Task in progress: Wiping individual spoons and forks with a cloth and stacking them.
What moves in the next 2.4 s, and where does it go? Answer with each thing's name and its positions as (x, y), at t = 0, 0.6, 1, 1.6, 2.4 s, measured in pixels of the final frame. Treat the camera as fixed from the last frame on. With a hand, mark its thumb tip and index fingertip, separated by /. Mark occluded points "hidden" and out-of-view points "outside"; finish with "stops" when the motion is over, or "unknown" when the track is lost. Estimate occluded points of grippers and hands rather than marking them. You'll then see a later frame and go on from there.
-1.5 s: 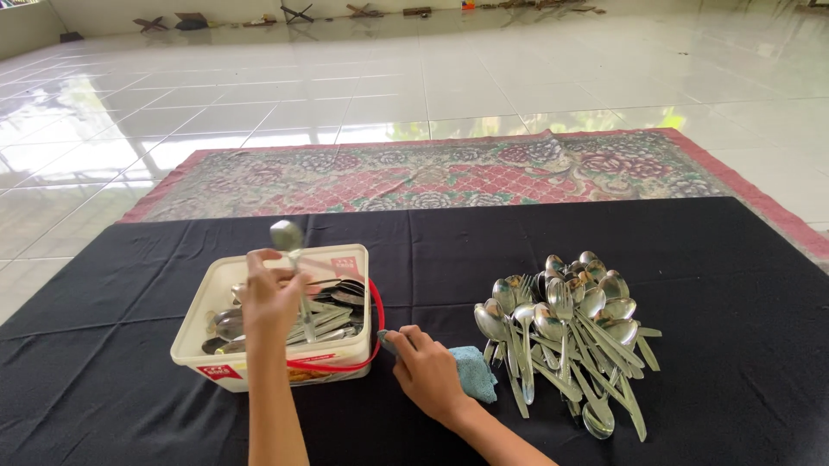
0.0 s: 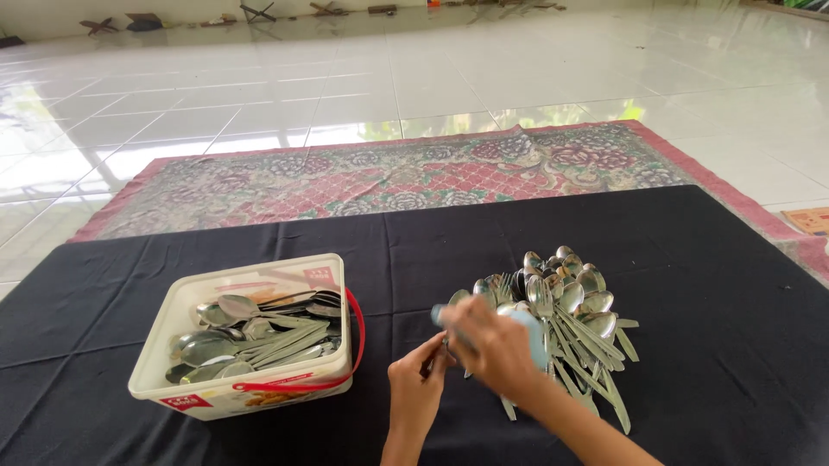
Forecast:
light blue cloth: (518, 333) (483, 304) (501, 334) (527, 334) (486, 325)
left hand: (442, 350)/(446, 333) (449, 351)/(451, 334) (442, 351)/(448, 337) (443, 351)/(448, 334) (444, 341)/(475, 342)
right hand: (450, 328)/(445, 312) (464, 301)/(466, 290) (468, 326)/(465, 312) (464, 323)/(461, 310) (467, 297)/(462, 288)

